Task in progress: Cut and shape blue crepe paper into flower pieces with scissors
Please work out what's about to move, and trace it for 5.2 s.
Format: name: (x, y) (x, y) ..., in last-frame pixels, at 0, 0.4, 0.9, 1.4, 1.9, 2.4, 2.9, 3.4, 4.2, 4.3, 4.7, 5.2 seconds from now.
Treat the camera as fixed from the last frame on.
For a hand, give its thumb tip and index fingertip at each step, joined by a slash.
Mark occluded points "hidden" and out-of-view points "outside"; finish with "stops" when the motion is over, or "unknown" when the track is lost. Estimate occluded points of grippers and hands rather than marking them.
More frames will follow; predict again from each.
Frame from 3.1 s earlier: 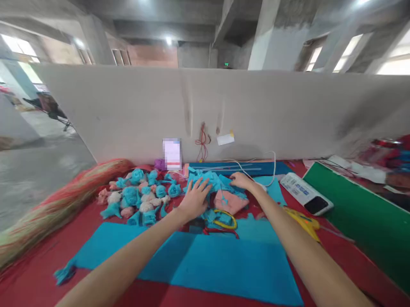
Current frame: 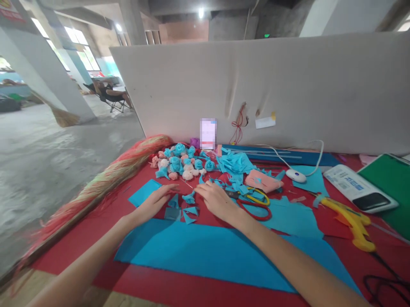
light blue paper rose: (190, 198) (196, 183) (199, 186) (199, 192) (229, 189) (233, 170) (194, 148) (178, 151) hidden hidden hidden hidden
darker blue paper rose: (173, 203) (171, 204) (176, 195) (183, 205) (200, 184) hidden hidden hidden hidden hidden hidden hidden
bunch of blue paper scraps: (184, 215) (184, 215) (184, 215) (184, 215) (184, 215) (184, 215) (188, 214) (189, 213) (186, 212) (185, 214) (175, 213) (212, 171)
left hand: (170, 197)/(181, 187) (168, 203)/(181, 200) (180, 201)/(183, 196) (186, 209)/(190, 203) (203, 188)/(205, 182) (194, 176)/(202, 167) (181, 214)/(194, 213) (180, 217)/(193, 216) (187, 213)/(192, 206) (177, 206)/(185, 200) (159, 219)/(172, 205) (169, 233)/(175, 218)
right hand: (197, 200)/(194, 196) (191, 188)/(190, 184) (195, 193)/(194, 194) (195, 200)/(196, 199) (223, 195)/(223, 196) (226, 174)/(230, 174) (190, 148)/(192, 146) (180, 150)/(182, 146) (200, 220)/(197, 204) (190, 223)/(190, 200) (173, 216)/(175, 208) (211, 164)/(214, 157)

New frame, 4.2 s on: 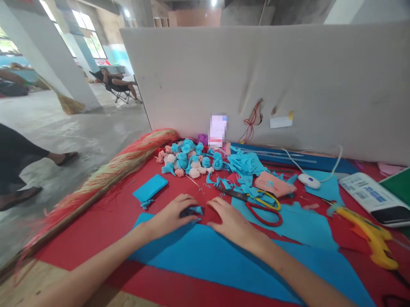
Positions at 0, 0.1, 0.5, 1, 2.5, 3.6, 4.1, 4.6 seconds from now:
long blue crepe paper strip: (234, 262) (234, 262) (234, 262) (230, 260) (192, 266) (179, 252) stops
scissors with red and yellow handles: (251, 202) (251, 202) (251, 202) (251, 202) (354, 196) (376, 278) (351, 265) (348, 265)
bunch of blue paper scraps: (195, 212) (193, 214) (182, 212) (222, 171) (222, 178) stops
left hand: (195, 213)/(200, 205) (185, 205)/(194, 199) (166, 217)/(180, 204) (176, 233)/(182, 217) (237, 306)/(252, 282) unknown
right hand: (209, 221)/(205, 204) (198, 224)/(198, 199) (180, 215)/(182, 206) (222, 163)/(225, 156) (324, 184)/(314, 179) (356, 283)/(342, 255) (337, 271)/(326, 246) (361, 284)/(332, 251)

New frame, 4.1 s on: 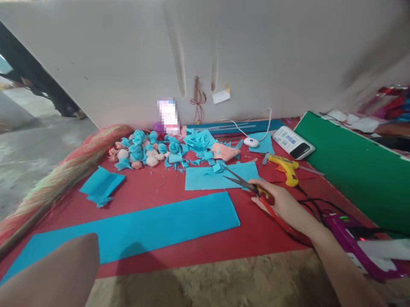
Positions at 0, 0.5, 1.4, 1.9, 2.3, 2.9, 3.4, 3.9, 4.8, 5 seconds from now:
long blue crepe paper strip: (138, 231) (138, 231) (137, 230) (131, 231) (133, 227) (129, 232) (134, 224) stops
scissors with red and yellow handles: (256, 190) (258, 191) (261, 206) (253, 206) (252, 214) (250, 211) (254, 215) stops
right hand: (253, 198)/(248, 185) (269, 200)/(253, 186) (281, 208)/(255, 191) (273, 206)/(247, 192) (271, 211)/(243, 202) (273, 209)/(240, 201) (276, 213)/(245, 206) (276, 209)/(252, 207) (271, 211)/(247, 207) (272, 212)/(250, 209)

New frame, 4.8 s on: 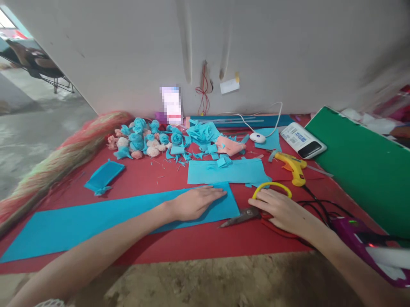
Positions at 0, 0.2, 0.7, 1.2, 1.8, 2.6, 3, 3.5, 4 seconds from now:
long blue crepe paper strip: (131, 217) (132, 216) (132, 217) (136, 218) (134, 217) (141, 216) stops
scissors with red and yellow handles: (256, 212) (258, 215) (246, 216) (246, 219) (239, 215) (242, 217) (241, 219) (231, 219) (227, 221)
left hand: (213, 203)/(227, 195) (212, 202)/(227, 195) (212, 202)/(227, 195) (210, 202)/(226, 195) (206, 198)/(224, 193) (189, 206)/(204, 203) stops
right hand: (275, 210)/(250, 205) (276, 211)/(253, 206) (261, 214)/(239, 204) (262, 219)/(242, 208) (255, 218)/(236, 200) (258, 214)/(239, 203) (260, 216)/(239, 207) (249, 214)/(232, 209) (244, 219)/(227, 210)

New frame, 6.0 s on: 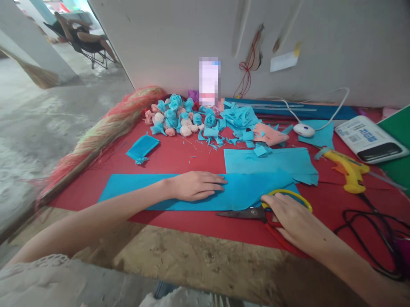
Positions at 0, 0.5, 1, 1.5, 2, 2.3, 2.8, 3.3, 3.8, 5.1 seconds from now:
long blue crepe paper strip: (194, 192) (194, 192) (195, 192) (195, 192) (195, 192) (197, 192) (218, 195) stops
scissors with red and yellow handles: (261, 214) (262, 219) (248, 212) (246, 213) (234, 213) (236, 215) (261, 220) (241, 215) (244, 218) (249, 221)
left hand: (213, 195)/(225, 192) (211, 192)/(225, 192) (210, 191)/(225, 193) (208, 191)/(224, 192) (208, 190)/(223, 192) (202, 186)/(214, 189) (197, 194)/(210, 192) (197, 194)/(211, 192) (197, 194)/(211, 191) (185, 209)/(193, 198)
right hand: (283, 213)/(263, 200) (277, 220)/(263, 205) (267, 212)/(249, 199) (263, 217)/(248, 201) (251, 211)/(236, 201) (248, 212)/(230, 201) (276, 218)/(254, 203) (255, 217)/(239, 198) (259, 212)/(245, 203) (262, 223)/(249, 206)

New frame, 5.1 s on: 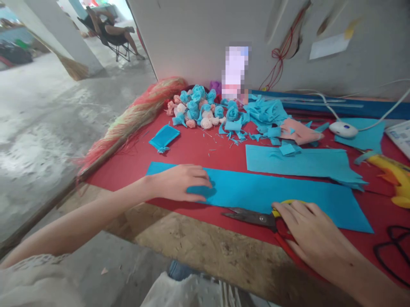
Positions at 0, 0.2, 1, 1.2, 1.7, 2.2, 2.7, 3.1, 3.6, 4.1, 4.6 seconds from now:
long blue crepe paper strip: (243, 190) (243, 189) (242, 200) (244, 202) (257, 177) (241, 176) (237, 177) (235, 176) (235, 175) (239, 173) (246, 171)
scissors with red and yellow handles: (271, 221) (277, 219) (301, 239) (301, 242) (326, 244) (320, 232) (296, 221) (291, 226) (246, 211) (249, 212) (238, 209)
left hand: (207, 199)/(214, 190) (199, 206)/(207, 195) (228, 188)/(228, 186) (255, 192)/(252, 192) (276, 165)/(280, 161) (241, 163)/(240, 158) (239, 163)/(239, 161) (243, 163)/(240, 165) (228, 159)/(233, 156) (200, 189)/(214, 185) (213, 185)/(224, 181)
right hand: (286, 224)/(273, 205) (293, 224)/(281, 207) (323, 244)/(305, 227) (322, 247)/(305, 230) (353, 255)/(332, 229) (341, 245)/(320, 217) (316, 230)/(295, 206) (321, 232)/(295, 207) (263, 216)/(245, 193) (266, 219)/(249, 197) (254, 210)/(240, 194)

